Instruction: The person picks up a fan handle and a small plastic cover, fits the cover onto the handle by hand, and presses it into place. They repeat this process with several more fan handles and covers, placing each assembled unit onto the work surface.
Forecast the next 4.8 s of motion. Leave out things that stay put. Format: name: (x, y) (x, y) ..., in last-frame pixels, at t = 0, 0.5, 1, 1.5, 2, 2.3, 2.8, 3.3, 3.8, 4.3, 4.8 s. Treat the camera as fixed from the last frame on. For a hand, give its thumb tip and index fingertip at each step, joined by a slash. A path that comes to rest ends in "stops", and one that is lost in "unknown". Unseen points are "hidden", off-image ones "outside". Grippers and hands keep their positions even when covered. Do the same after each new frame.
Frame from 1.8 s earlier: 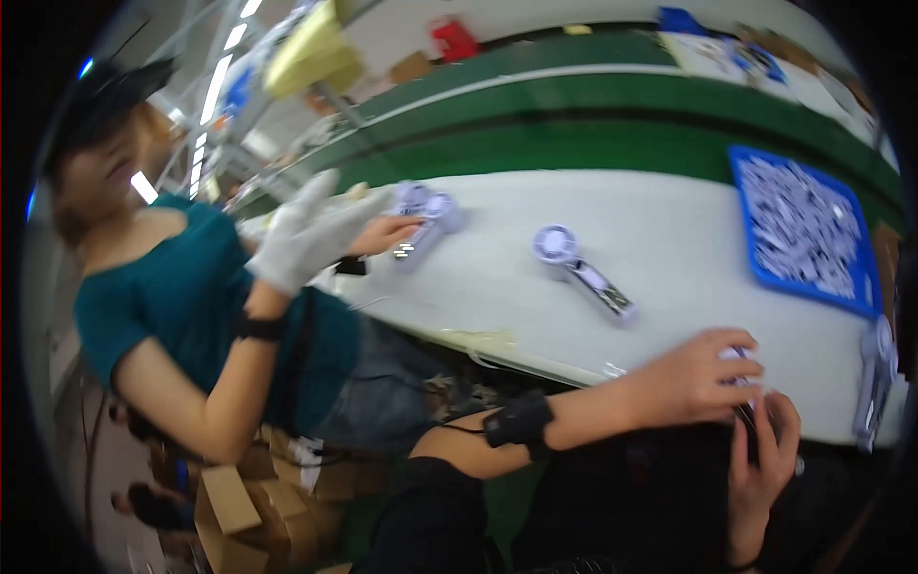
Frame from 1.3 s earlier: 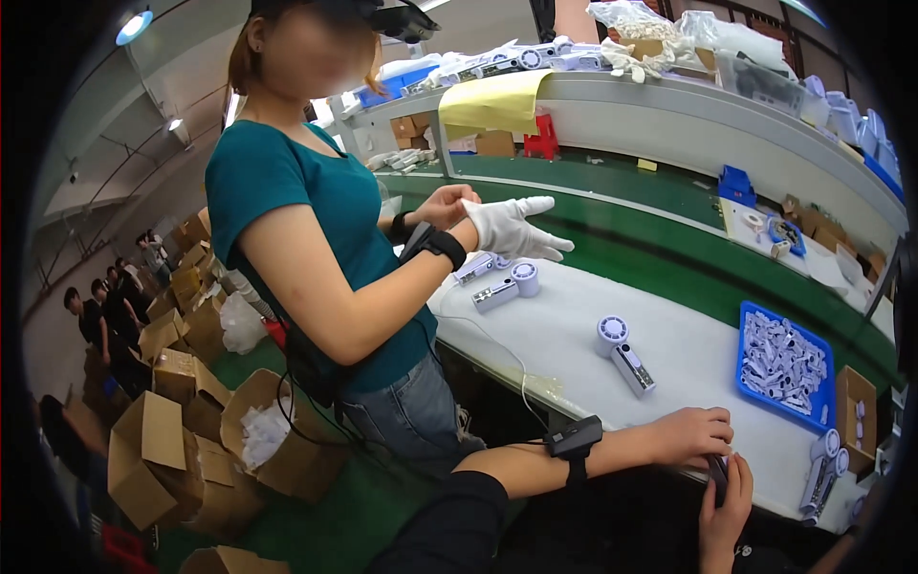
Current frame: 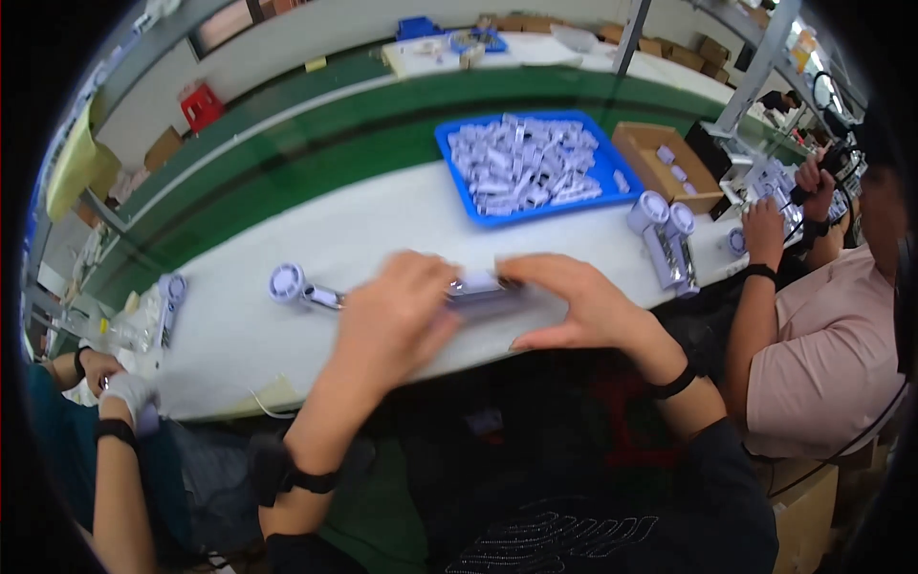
lavender handheld fan: (456, 291) (370, 256) (306, 231) stops
lavender handheld fan: (656, 234) (656, 234) (653, 236) (476, 301) (470, 312) (477, 313) (476, 312) (482, 310) (481, 313) (482, 319) (485, 321)
small lavender plastic cover: (470, 284) (398, 253) (345, 231) (305, 215) stops
small lavender plastic cover: hidden hidden (675, 317) (551, 278) (487, 301) (488, 298) (487, 299) (490, 307) (489, 310) (491, 314) (502, 316)
left hand: (435, 305)/(436, 266) (369, 200)/(357, 153) (631, 237)/(636, 195) (460, 323)/(427, 274) (468, 314)/(471, 278) (475, 312)/(478, 290) (475, 311)/(475, 294) (470, 317)/(476, 301) (470, 323)/(477, 303) (473, 329)/(480, 307) (476, 341)/(484, 309)
right hand: (521, 305)/(515, 266) (537, 173)/(539, 161) (673, 317)/(676, 309) (553, 285)/(547, 247) (502, 310)/(491, 292) (508, 311)/(498, 294) (507, 312)/(499, 296) (510, 318)/(503, 302) (507, 321)/(501, 305) (512, 329)/(503, 309) (508, 335)/(504, 309)

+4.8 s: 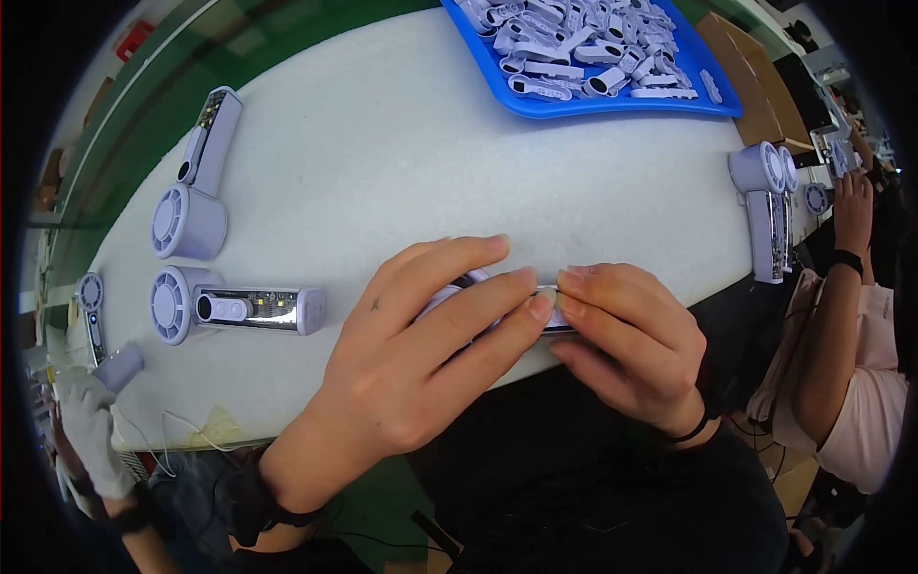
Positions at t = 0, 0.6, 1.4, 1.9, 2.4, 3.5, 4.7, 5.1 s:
lavender handheld fan: (516, 306) (516, 304) (514, 299) (518, 298) (455, 258) (463, 264) (495, 283) (518, 300)
small lavender plastic cover: (549, 307) (532, 286) (531, 282) (535, 281) (462, 251) (473, 249) (524, 264) (530, 285)
left hand: (500, 339)/(522, 303) (502, 316)/(518, 271) (507, 316)/(522, 272) (509, 300)/(529, 260) (465, 267)/(440, 209) (438, 249)/(444, 222) (477, 282)/(483, 259) (491, 309)/(515, 281)
right hand: (555, 336)/(558, 303) (557, 310)/(545, 273) (557, 295)/(548, 268) (562, 302)/(558, 264) (484, 272)/(474, 248) (522, 273)/(507, 255) (552, 303)/(557, 264) (562, 311)/(562, 271)

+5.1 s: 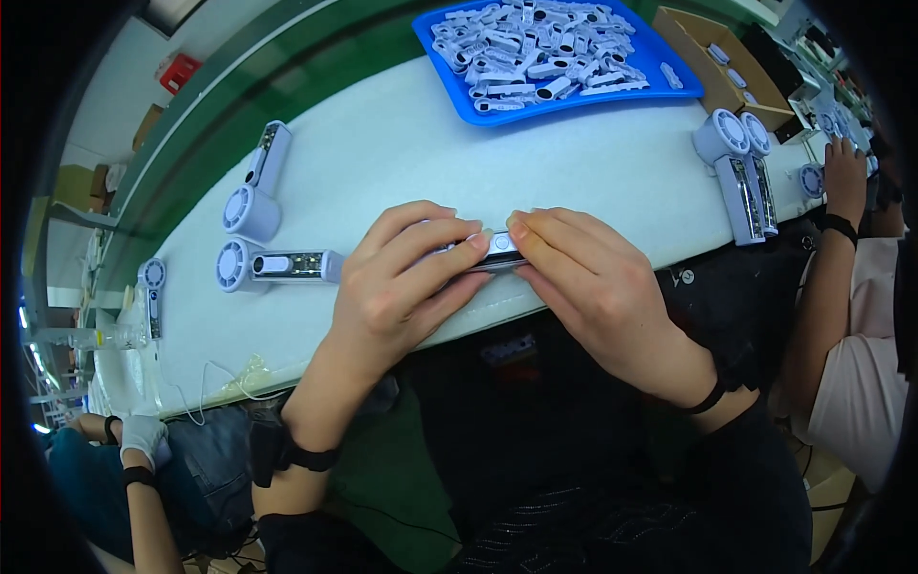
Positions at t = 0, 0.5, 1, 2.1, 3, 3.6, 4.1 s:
lavender handheld fan: (488, 255) (480, 252) (482, 249) (472, 245) (486, 251) (482, 258) (482, 262)
left hand: (473, 270)/(480, 237) (481, 269)/(478, 225) (476, 268)/(479, 225) (486, 258)/(479, 197) (483, 253)/(484, 225) (475, 262)/(482, 237) (483, 278)/(489, 244)
right hand: (529, 267)/(516, 227) (528, 260)/(515, 220) (525, 272)/(508, 223) (516, 246)/(506, 218) (522, 243)/(512, 222) (527, 255)/(509, 235) (526, 266)/(513, 239)

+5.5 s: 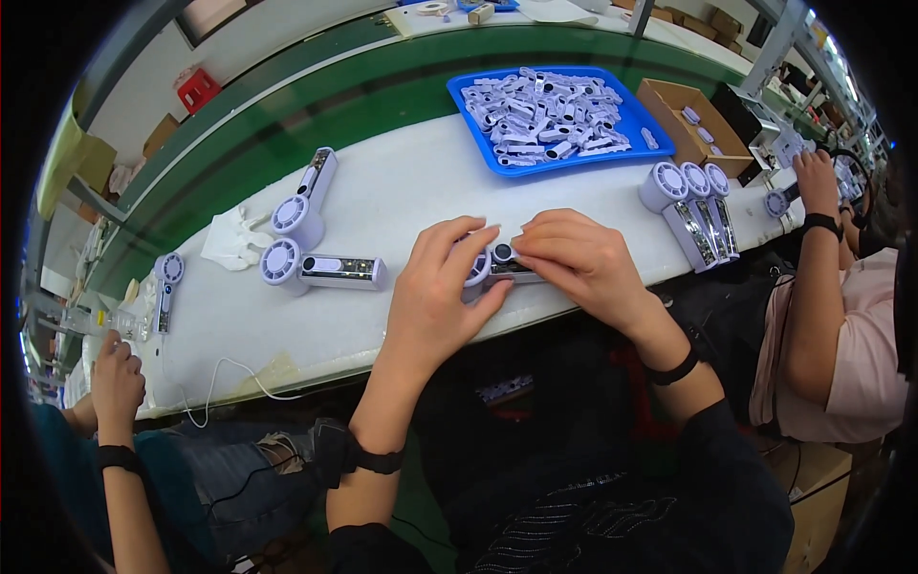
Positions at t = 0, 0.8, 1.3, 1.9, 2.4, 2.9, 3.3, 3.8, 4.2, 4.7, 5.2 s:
lavender handheld fan: (498, 267) (500, 264) (504, 271) (501, 276) (499, 276) (496, 276) (502, 273) (501, 234) (521, 327) (520, 392) (492, 362)
small lavender plastic cover: (509, 253) (513, 253) (518, 254) (516, 262) (513, 261) (514, 259) (521, 262) (516, 220) (548, 325) (536, 388) (533, 376)
left hand: (503, 279)/(495, 225) (498, 272)/(501, 252) (494, 275)/(501, 256) (501, 293)/(502, 263) (502, 290)/(502, 254) (496, 289)/(496, 247) (492, 290)/(502, 248) (490, 251)/(496, 208) (500, 350)/(518, 305) (499, 419)/(513, 373) (507, 382)/(514, 353)
right hand: (531, 258)/(524, 240) (529, 270)/(519, 251) (540, 272)/(532, 256) (541, 280)/(535, 263) (541, 280)/(532, 259) (537, 285)/(528, 248) (537, 298)/(527, 249) (526, 260)/(523, 216) (557, 343)/(568, 302) (548, 415)/(558, 382) (551, 396)/(556, 402)

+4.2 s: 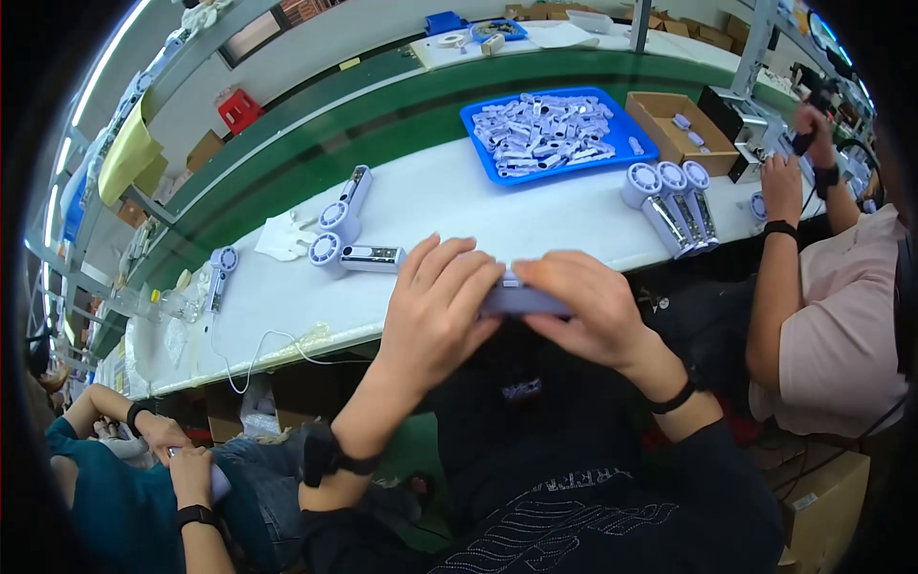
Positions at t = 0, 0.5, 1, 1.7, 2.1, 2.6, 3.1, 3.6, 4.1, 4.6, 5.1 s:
lavender handheld fan: (505, 294) (503, 345) (480, 319) (279, 262) (298, 265) stops
lavender handheld fan: hidden hidden hidden hidden hidden hidden hidden hidden (613, 205) (611, 210) (488, 270)
small lavender plastic cover: (509, 277) (504, 328) (501, 321) (277, 260) (298, 257) stops
small lavender plastic cover: hidden hidden hidden hidden hidden (534, 98) (524, 101) (515, 99) (589, 354) (599, 330) (501, 258)
left hand: (487, 311)/(495, 269) (484, 366)/(491, 321) (490, 334)/(488, 301) (293, 277)/(260, 288) (301, 274)/(263, 278) (734, 377)/(709, 359) (746, 437)/(702, 425) (587, 471)/(600, 439) (545, 164)/(540, 129) (578, 216)/(583, 167) (477, 285)/(461, 240)
right hand: (532, 305)/(531, 265) (523, 361)/(521, 324) (526, 347)/(520, 340) (538, 136)/(544, 123) (522, 144)/(525, 137) (537, 106)/(541, 106) (529, 108)/(537, 100) (511, 109)/(518, 89) (583, 366)/(591, 341) (598, 349)/(600, 314) (520, 269)/(513, 255)

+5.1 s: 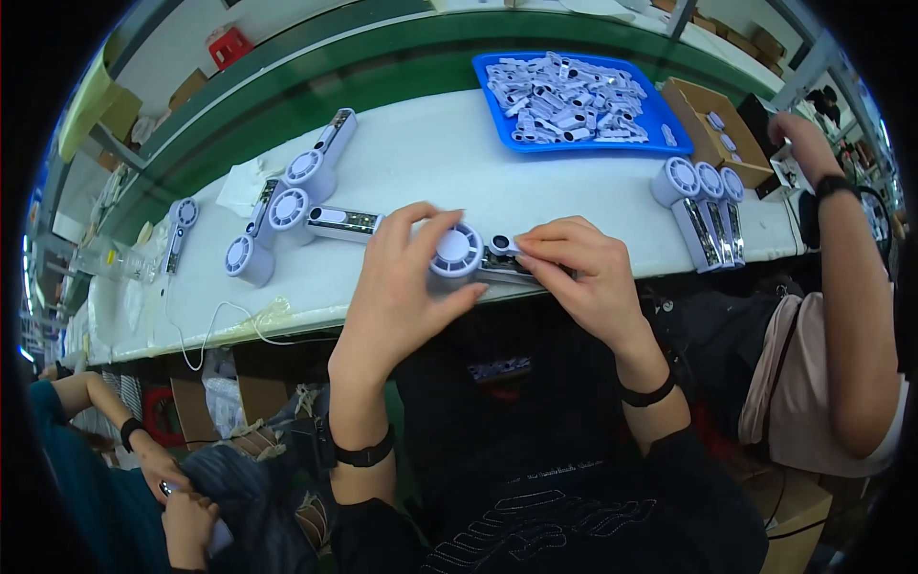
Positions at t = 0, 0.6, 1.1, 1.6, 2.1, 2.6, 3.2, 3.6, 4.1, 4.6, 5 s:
lavender handheld fan: (491, 260) (494, 265) (495, 268) (491, 265) (489, 269) (486, 260) (509, 256) (458, 226) (389, 163) (394, 156) (394, 156)
lavender handheld fan: hidden hidden hidden (476, 109) (476, 109) (476, 109) (476, 109) (476, 109) (465, 110) (765, 249) (766, 248)
small lavender plastic cover: (508, 245) (510, 258) (507, 266) (507, 269) (504, 274) (506, 266) (518, 250) (462, 233) (424, 188) (389, 150) (389, 150)
left hand: (475, 275)/(462, 217) (490, 268)/(498, 245) (484, 280)/(494, 257) (490, 290)/(498, 255) (494, 299)/(495, 262) (494, 289)/(498, 250) (497, 282)/(517, 234) (449, 250)/(444, 205) (385, 173)/(368, 140) (705, 192)/(708, 163) (682, 203)/(720, 208)
right hand: (530, 261)/(524, 244) (533, 271)/(521, 252) (529, 277)/(522, 255) (525, 279)/(520, 258) (525, 287)/(518, 263) (526, 294)/(526, 256) (531, 290)/(536, 246) (509, 236)/(518, 178) (471, 156)/(490, 131) (729, 284)/(757, 275) (733, 272)/(757, 267)

